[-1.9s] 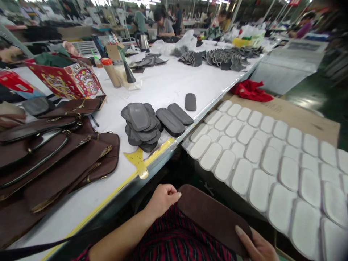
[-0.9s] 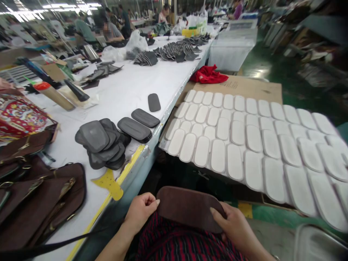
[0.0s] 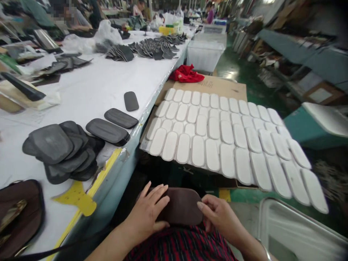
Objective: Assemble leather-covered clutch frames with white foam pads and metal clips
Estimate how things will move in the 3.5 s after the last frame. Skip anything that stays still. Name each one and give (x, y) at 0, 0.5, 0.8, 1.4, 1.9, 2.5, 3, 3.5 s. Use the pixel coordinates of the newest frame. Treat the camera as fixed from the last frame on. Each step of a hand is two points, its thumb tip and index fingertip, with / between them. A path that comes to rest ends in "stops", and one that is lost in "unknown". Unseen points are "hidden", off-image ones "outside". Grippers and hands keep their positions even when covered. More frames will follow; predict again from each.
brown leather oval-bottomed piece: (177, 206) (169, 204) (170, 204) (170, 206) (170, 205) (169, 207) (166, 209) (163, 210)
left hand: (167, 224)/(170, 202) (188, 223)/(187, 204) (187, 221)/(189, 203) (189, 224)/(195, 216) (188, 233)/(197, 220) (139, 210)/(140, 197) (140, 219)/(137, 199) (138, 221)/(136, 199)
right hand: (197, 203)/(200, 212) (201, 204)/(203, 210) (202, 203)/(203, 209) (202, 204)/(206, 211) (199, 207)/(198, 201) (198, 203)/(199, 189) (152, 208)/(147, 192) (148, 214)/(137, 203)

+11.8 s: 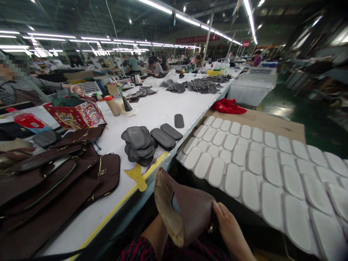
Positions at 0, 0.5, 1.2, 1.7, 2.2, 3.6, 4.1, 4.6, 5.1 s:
brown leather shell around hinged oval frame: (185, 210) (197, 210) (200, 216) (204, 217) (209, 212) (210, 211) (211, 209) (209, 207) (208, 206)

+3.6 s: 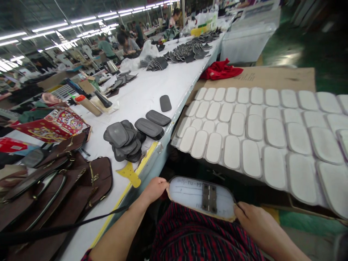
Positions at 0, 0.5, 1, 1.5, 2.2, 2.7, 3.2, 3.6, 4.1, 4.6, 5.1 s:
brown leather shell around hinged oval frame: (201, 199) (202, 196) (199, 194) (197, 194) (199, 204) (201, 212) (186, 174) stops
white oval foam pad: (187, 139) (187, 139) (187, 139) (187, 139) (187, 139) (187, 139) (188, 139) (188, 137) (184, 146) (208, 191) (229, 185)
left hand: (168, 185)/(167, 191) (172, 186)/(168, 194) (171, 186)/(169, 194) (172, 186)/(168, 196) (179, 178)/(177, 183) (174, 163)/(174, 161) (183, 142)/(183, 143) (183, 143)/(183, 141) (174, 150)/(174, 144) (170, 198)/(187, 167) (147, 157)/(163, 152)
right hand: (237, 207)/(240, 220) (246, 205)/(239, 213) (242, 205)/(244, 218) (237, 203)/(241, 217) (230, 191)/(234, 203) (223, 192)/(219, 174) (227, 173)/(224, 170) (216, 159)/(212, 154) (201, 151)/(197, 134) (237, 209)/(227, 184) (249, 214)/(238, 186)

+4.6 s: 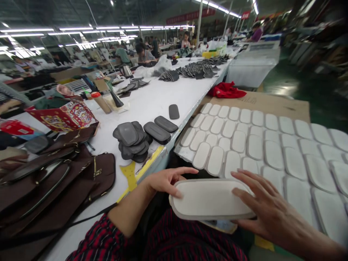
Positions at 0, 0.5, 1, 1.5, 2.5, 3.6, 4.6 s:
brown leather shell around hinged oval frame: (209, 224) (209, 224) (203, 223) (200, 220) (200, 223) (200, 222) (202, 208)
white oval foam pad: (212, 199) (231, 198) (204, 208) (201, 207) (200, 207) (201, 207) (199, 204)
left hand: (180, 200)/(195, 174) (157, 159)/(170, 157) (172, 195)/(177, 188) (179, 200)/(175, 188) (178, 208)/(175, 188) (176, 198)/(174, 189) (212, 242)/(214, 211)
right hand: (240, 219)/(232, 194) (250, 226)/(240, 198) (218, 227)/(217, 200) (214, 230)/(214, 202) (214, 225)/(212, 201) (216, 227)/(215, 202) (216, 228)/(216, 196)

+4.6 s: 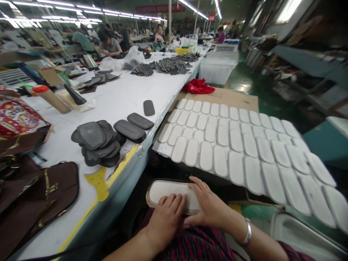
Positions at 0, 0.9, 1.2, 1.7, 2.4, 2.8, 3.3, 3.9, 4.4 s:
brown leather shell around hinged oval frame: (171, 199) (178, 198) (178, 198) (177, 200) (176, 204) (178, 203) (178, 209) (178, 205) (178, 208)
white oval foam pad: (174, 196) (178, 194) (178, 194) (177, 196) (177, 197) (178, 197) (179, 203) (178, 198) (178, 202)
left hand: (188, 227)/(189, 198) (191, 223)/(199, 199) (192, 226)/(199, 198) (191, 229)/(190, 195) (150, 189)/(148, 186) (186, 189)/(191, 176) (190, 195)/(192, 193) (162, 192)/(169, 176) (159, 193)/(164, 181)
right hand: (189, 214)/(189, 185) (213, 198)/(214, 205) (212, 199)/(211, 205) (203, 197)/(208, 203) (202, 198)/(208, 202) (202, 188)/(197, 182) (206, 200)/(196, 196) unknown

